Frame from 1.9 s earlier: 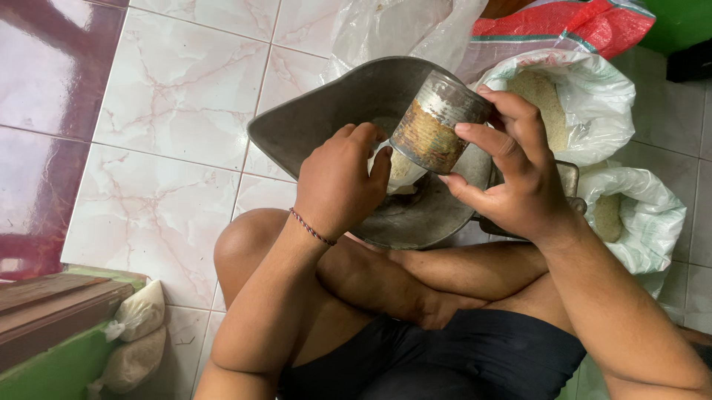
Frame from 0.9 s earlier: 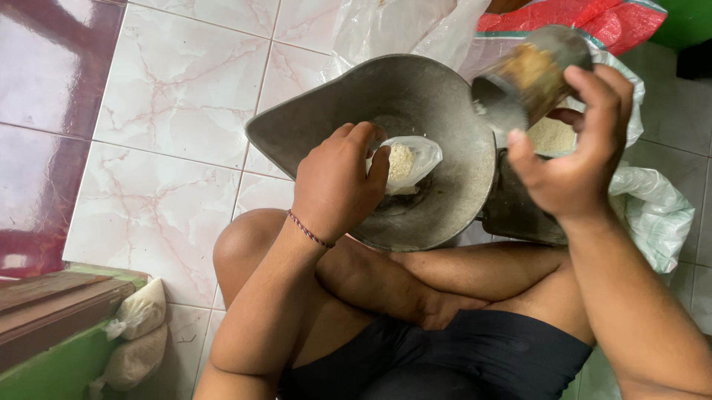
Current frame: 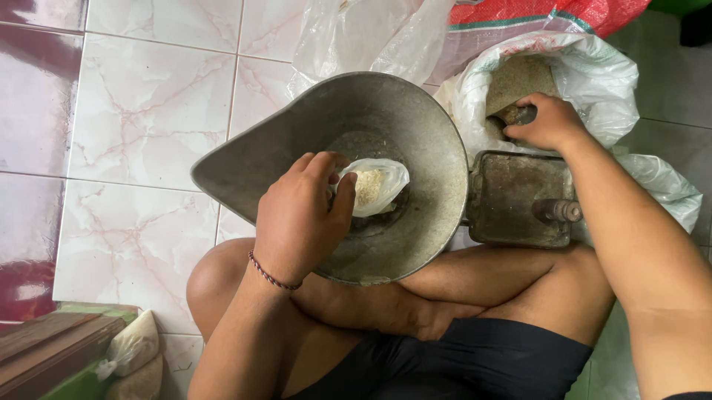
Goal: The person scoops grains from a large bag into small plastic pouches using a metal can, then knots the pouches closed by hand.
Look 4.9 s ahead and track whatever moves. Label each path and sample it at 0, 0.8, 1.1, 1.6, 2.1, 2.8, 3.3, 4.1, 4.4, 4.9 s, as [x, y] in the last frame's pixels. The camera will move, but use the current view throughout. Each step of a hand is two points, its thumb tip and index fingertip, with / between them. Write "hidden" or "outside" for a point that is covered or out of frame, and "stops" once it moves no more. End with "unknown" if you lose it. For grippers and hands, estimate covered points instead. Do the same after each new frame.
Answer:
rusty metal can: [514, 117] [534, 95] [472, 106] [438, 121] [430, 124] [426, 131] [589, 62] [530, 110] stops
small clear plastic pouch of rice: [374, 186] [368, 189] [367, 191] [363, 191] [363, 193] [361, 195] [370, 191] [374, 192] [379, 188] [368, 194]
left hand: [350, 179]/[345, 169] [347, 180]/[334, 175] [344, 181]/[325, 186] [338, 184]/[320, 192] [337, 186]/[320, 192] [314, 203]/[329, 188] [351, 176]/[333, 189] [350, 173]/[352, 182] [355, 181]/[363, 159] [345, 173]/[343, 167]
right hand: [506, 130]/[519, 105] [553, 130]/[570, 82] [448, 188]/[481, 120] [412, 206]/[448, 140] [404, 205]/[432, 161] [400, 203]/[416, 188] [570, 103]/[643, 57] [543, 129]/[566, 95] [427, 185]/[428, 153] [386, 168]/[386, 145]

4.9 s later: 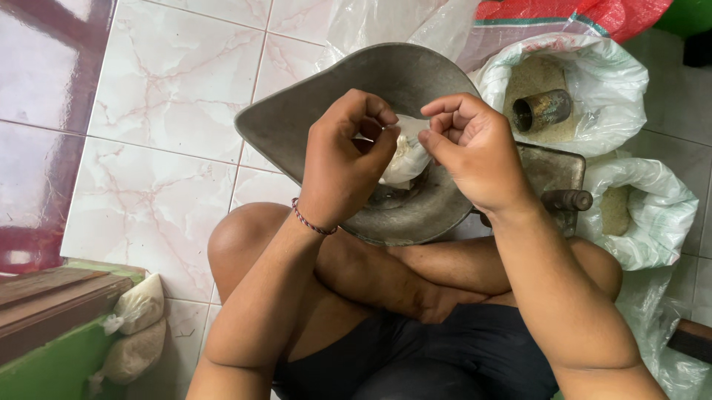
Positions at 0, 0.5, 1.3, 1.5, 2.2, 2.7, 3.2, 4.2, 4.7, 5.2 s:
small clear plastic pouch of rice: [405, 153] [404, 158] [401, 161] [408, 155] [435, 159] [424, 184] [425, 178] [419, 191] [416, 173] [419, 165]
left hand: [389, 127]/[389, 120] [382, 120]/[396, 137] [382, 130]/[383, 115] [385, 147]/[383, 147] [420, 147]/[411, 139] [387, 162]/[378, 150] [366, 144]/[371, 144] [422, 126]/[409, 124] [386, 90]/[403, 72] [388, 106]/[399, 107]
right hand: [421, 133]/[423, 111] [406, 128]/[415, 131] [414, 131]/[429, 121] [423, 140]/[437, 101] [456, 128]/[450, 119] [485, 148]/[474, 138] [485, 142]/[469, 132] [441, 143]/[459, 136] [434, 201]/[453, 176] [461, 183]/[485, 166]

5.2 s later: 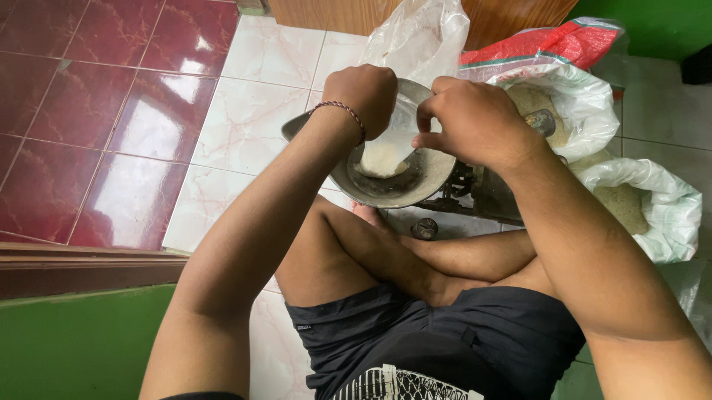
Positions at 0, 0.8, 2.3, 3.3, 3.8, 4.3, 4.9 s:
rusty metal can: [538, 123] hidden [530, 125] [520, 135] [518, 140] [544, 116] [482, 68]
small clear plastic pouch of rice: [388, 140] [388, 134] [393, 125] [385, 145] [388, 142] [392, 130] [393, 114]
left hand: [367, 105]/[376, 108] [354, 128]/[366, 137] [376, 160]/[362, 89] [389, 175]/[373, 135] [391, 169]/[374, 137] [387, 170]/[379, 106] [411, 134]/[379, 81]
right hand: [412, 146]/[429, 136] [422, 119]/[425, 112] [524, 121]/[538, 103] [506, 132]/[528, 117] [508, 135]/[523, 121] [546, 103]/[551, 92] [463, 72]/[484, 23]

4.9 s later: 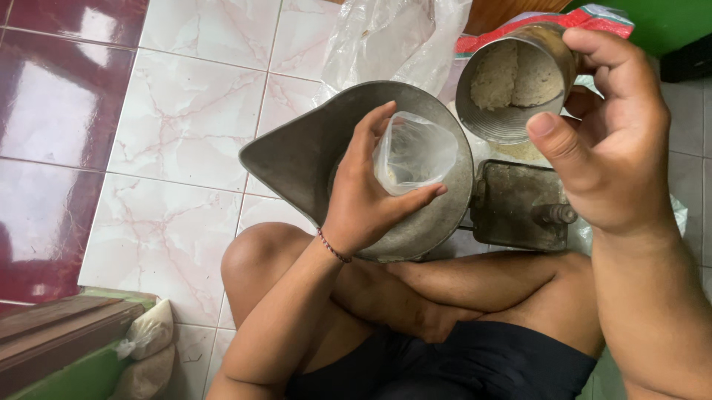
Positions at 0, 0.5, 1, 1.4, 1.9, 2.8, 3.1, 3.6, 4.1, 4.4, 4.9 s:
rusty metal can: [517, 83] [467, 89] [463, 95] [459, 94] [458, 98] [475, 88] [584, 63] [541, 126] [499, 133] [512, 129] [571, 82]
left hand: [440, 186]/[393, 106] [441, 185]/[394, 113] [439, 184]/[395, 114] [435, 182]/[394, 110] [433, 180]/[394, 112] [437, 179]/[394, 108] [432, 177]/[401, 119] [429, 217]/[427, 161] [389, 181]/[394, 190] [376, 187]/[398, 175] [352, 149]/[377, 168]
right hand: [538, 118]/[572, 42] [459, 150]/[505, 68] [442, 166]/[491, 86] [438, 168]/[486, 87] [432, 173]/[480, 101] [451, 181]/[523, 88] [594, 92]/[633, 36] [531, 133]/[552, 106] [494, 153]/[498, 124] [513, 130]/[524, 110] [593, 92]/[595, 73]

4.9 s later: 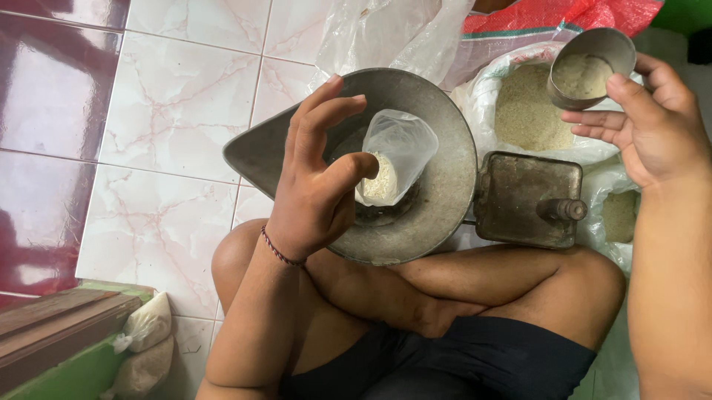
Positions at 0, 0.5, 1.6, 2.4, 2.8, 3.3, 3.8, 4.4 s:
rusty metal can: [590, 69] [489, 63] [441, 91] [449, 94] [550, 47] [556, 115] [520, 123] [577, 87]
small clear plastic pouch of rice: [394, 158] [383, 162] [392, 163] [389, 166] [399, 156] [394, 164] [385, 172] [393, 158]
left hand: [338, 151]/[366, 172] [388, 221]/[368, 129] [422, 204]/[376, 105] [423, 205]/[377, 105] [410, 221]/[374, 107] [378, 225]/[368, 117] [383, 198]/[366, 118] [388, 218]/[371, 122]
right hand: [614, 81]/[617, 58] [495, 128]/[568, 13] [424, 173]/[484, 89] [438, 158]/[485, 116] [563, 79]/[598, 16] [547, 129]/[567, 96] [516, 139]/[524, 110] [596, 96]/[603, 80]

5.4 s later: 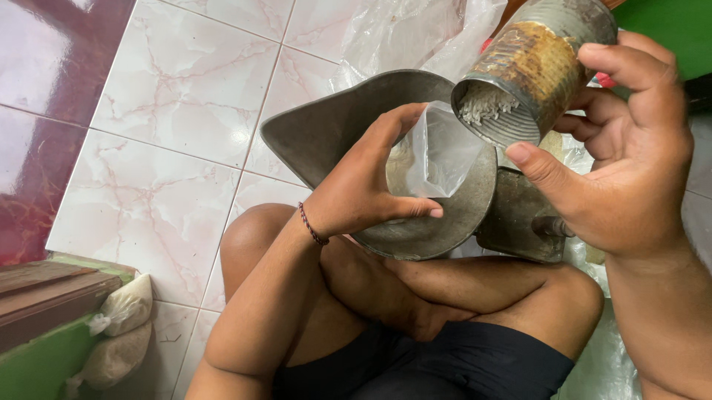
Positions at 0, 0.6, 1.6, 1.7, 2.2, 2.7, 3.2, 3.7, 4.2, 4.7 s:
rusty metal can: [532, 69] [530, 78] [533, 77] [534, 77] [537, 77] [539, 76] [542, 77] [542, 79] [561, 87] [568, 118]
left hand: [444, 213]/[433, 109] [446, 212]/[435, 111] [444, 212]/[433, 114] [444, 211]/[434, 114] [443, 212]/[432, 116] [443, 211]/[432, 116] [443, 211]/[432, 117] [443, 211]/[431, 117] [403, 226]/[406, 117] [401, 182]/[384, 161]
right hand: [514, 151]/[590, 60] [504, 165]/[585, 77] [503, 164]/[587, 78] [503, 163]/[587, 80] [503, 163]/[587, 79] [502, 160]/[590, 78] [502, 158]/[591, 80] [498, 142]/[585, 87] [583, 132]/[621, 58] [571, 127]/[599, 107]

